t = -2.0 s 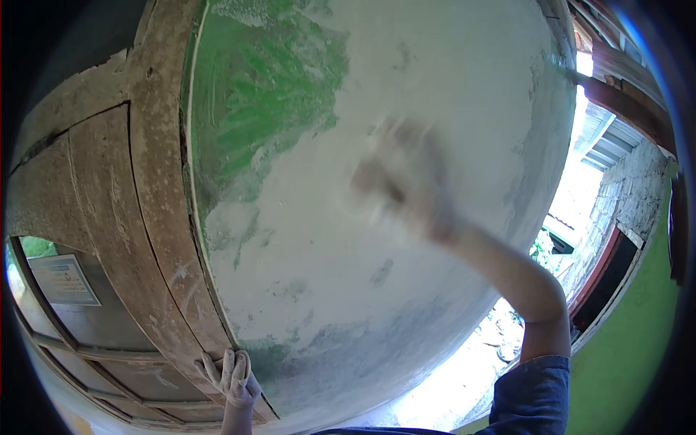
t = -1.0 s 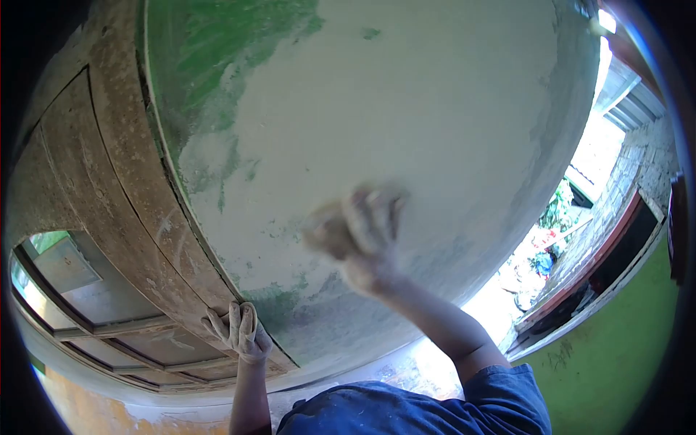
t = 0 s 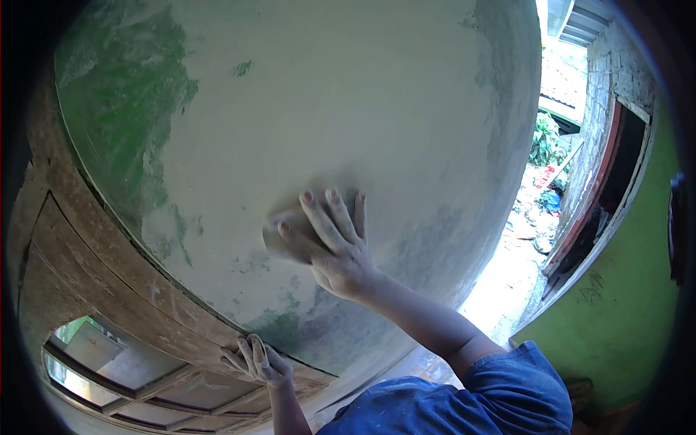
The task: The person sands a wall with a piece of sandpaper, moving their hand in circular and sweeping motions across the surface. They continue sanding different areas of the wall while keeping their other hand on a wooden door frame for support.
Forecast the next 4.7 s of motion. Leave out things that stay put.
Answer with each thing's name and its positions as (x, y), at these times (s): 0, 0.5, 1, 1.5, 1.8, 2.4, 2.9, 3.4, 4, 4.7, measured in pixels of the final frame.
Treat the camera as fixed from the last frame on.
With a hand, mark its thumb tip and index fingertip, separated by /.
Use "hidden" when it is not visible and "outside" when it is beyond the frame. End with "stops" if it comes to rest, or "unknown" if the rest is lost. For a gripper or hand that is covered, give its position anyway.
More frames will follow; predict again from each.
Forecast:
dusty folded piece of sandpaper: (296, 233) (457, 167) (307, 211) (474, 155) (473, 162) (380, 225) (481, 204) (373, 248) (393, 135) outside
right hand: (316, 225)/(288, 213) (455, 164)/(454, 156) (323, 221)/(305, 203) (463, 164)/(462, 159) (462, 169)/(459, 166) (382, 238)/(388, 215) (471, 204)/(477, 197) (383, 249)/(383, 240) (400, 152)/(400, 130) outside

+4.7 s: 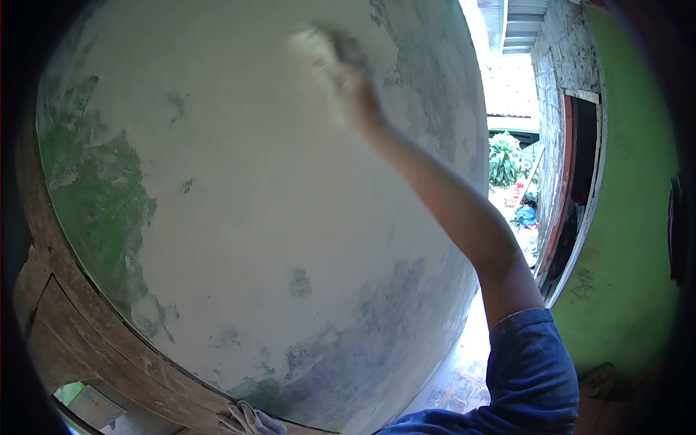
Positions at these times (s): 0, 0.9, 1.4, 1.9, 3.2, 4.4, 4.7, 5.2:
dusty folded piece of sandpaper: (316, 49) (276, 186) (293, 271) (282, 312) hidden hidden (303, 236) (417, 256)
right hand: (309, 79)/(307, 54) (294, 178)/(261, 181) (304, 249)/(274, 253) (294, 290)/(265, 288) (358, 218)/(352, 204) (339, 132)/(334, 108) (323, 229)/(296, 221) (412, 261)/(413, 250)

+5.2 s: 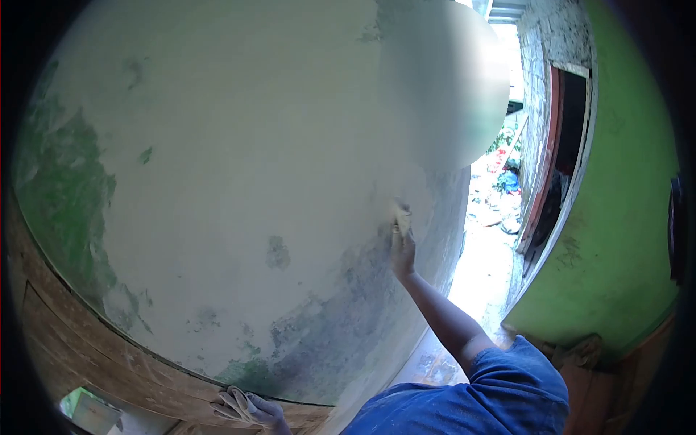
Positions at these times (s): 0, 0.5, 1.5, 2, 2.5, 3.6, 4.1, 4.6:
dusty folded piece of sandpaper: (401, 219) (378, 177) (426, 179) (422, 211) (426, 200) (249, 262) hidden hidden
left hand: (250, 397)/(235, 388) (253, 396)/(235, 387) (253, 386)/(237, 374) (255, 383)/(241, 370) (256, 387)/(244, 374) (256, 395)/(241, 387) stops
right hand: (397, 224)/(397, 213) (382, 197)/(384, 179) (419, 190)/(420, 186) (413, 222)/(414, 215) (415, 206)/(416, 202) (273, 256)/(231, 265) outside outside

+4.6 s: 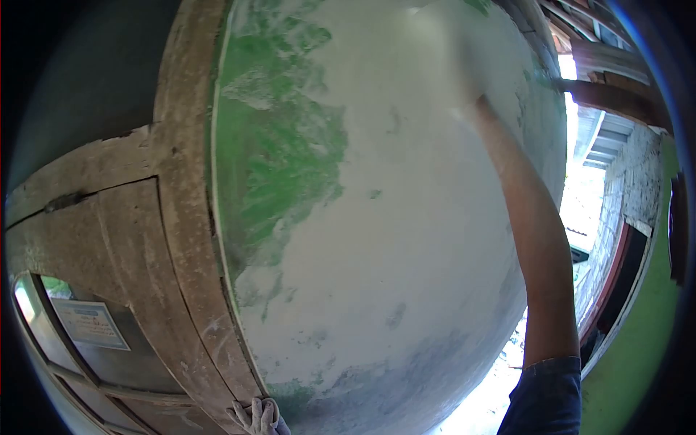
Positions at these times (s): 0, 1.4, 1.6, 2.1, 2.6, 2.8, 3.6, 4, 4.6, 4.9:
dusty folded piece of sandpaper: hidden hidden hidden (476, 38) (366, 266) (419, 224) (440, 216) (480, 198) (495, 196) (372, 296)
right hand: (428, 51)/(434, 29) (373, 15)/(374, 6) (405, 10)/(418, 16) (463, 41)/(472, 30) (371, 281)/(364, 253) (413, 242)/(408, 208) (417, 236)/(439, 203) (458, 219)/(468, 201) (468, 212)/(489, 197) (365, 311)/(374, 275)

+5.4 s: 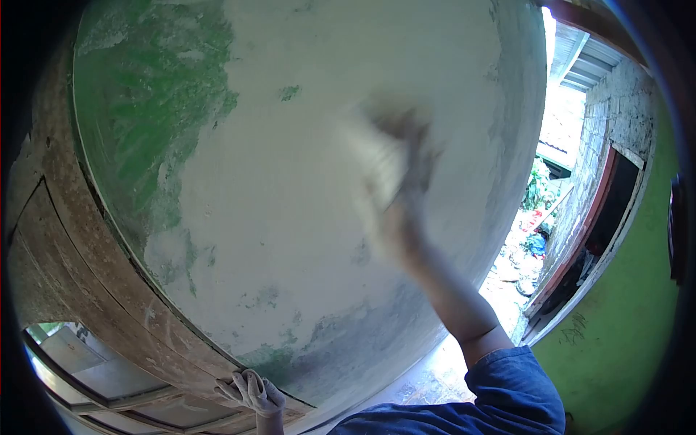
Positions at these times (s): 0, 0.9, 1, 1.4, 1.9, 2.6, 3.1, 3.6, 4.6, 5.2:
dusty folded piece of sandpaper: (381, 147) (478, 133) (482, 134) (422, 210) (406, 237) (296, 240) (402, 132) (462, 192) (360, 294) (430, 225)
right hand: (362, 174)/(388, 122) (455, 147)/(462, 133) (464, 146)/(473, 134) (400, 225)/(414, 189) (395, 244)/(408, 213) (308, 243)/(281, 212) (380, 161)/(402, 111) (439, 208)/(456, 189) (343, 302)/(352, 274) (412, 231)/(438, 201)

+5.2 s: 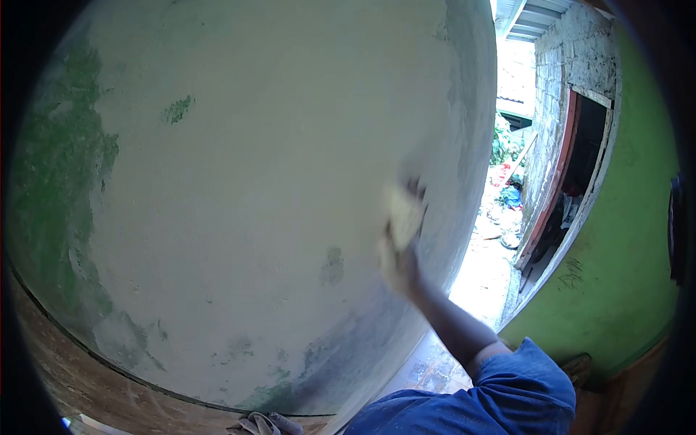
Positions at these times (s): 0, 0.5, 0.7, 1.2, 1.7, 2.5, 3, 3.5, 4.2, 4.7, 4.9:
dusty folded piece of sandpaper: (403, 215) (397, 228) (434, 115) (456, 122) (426, 114) (446, 107) (412, 89) (389, 121) (412, 45) (413, 73) (388, 148)
right hand: (384, 227)/(407, 187) (373, 247)/(380, 208) (409, 139)/(419, 114) (447, 145)/(451, 123) (415, 129)/(420, 90) (473, 102)/(461, 90) (406, 111)/(422, 107) (368, 147)/(370, 103) (388, 71)/(383, 34) (383, 115)/(372, 79) (361, 186)/(353, 155)

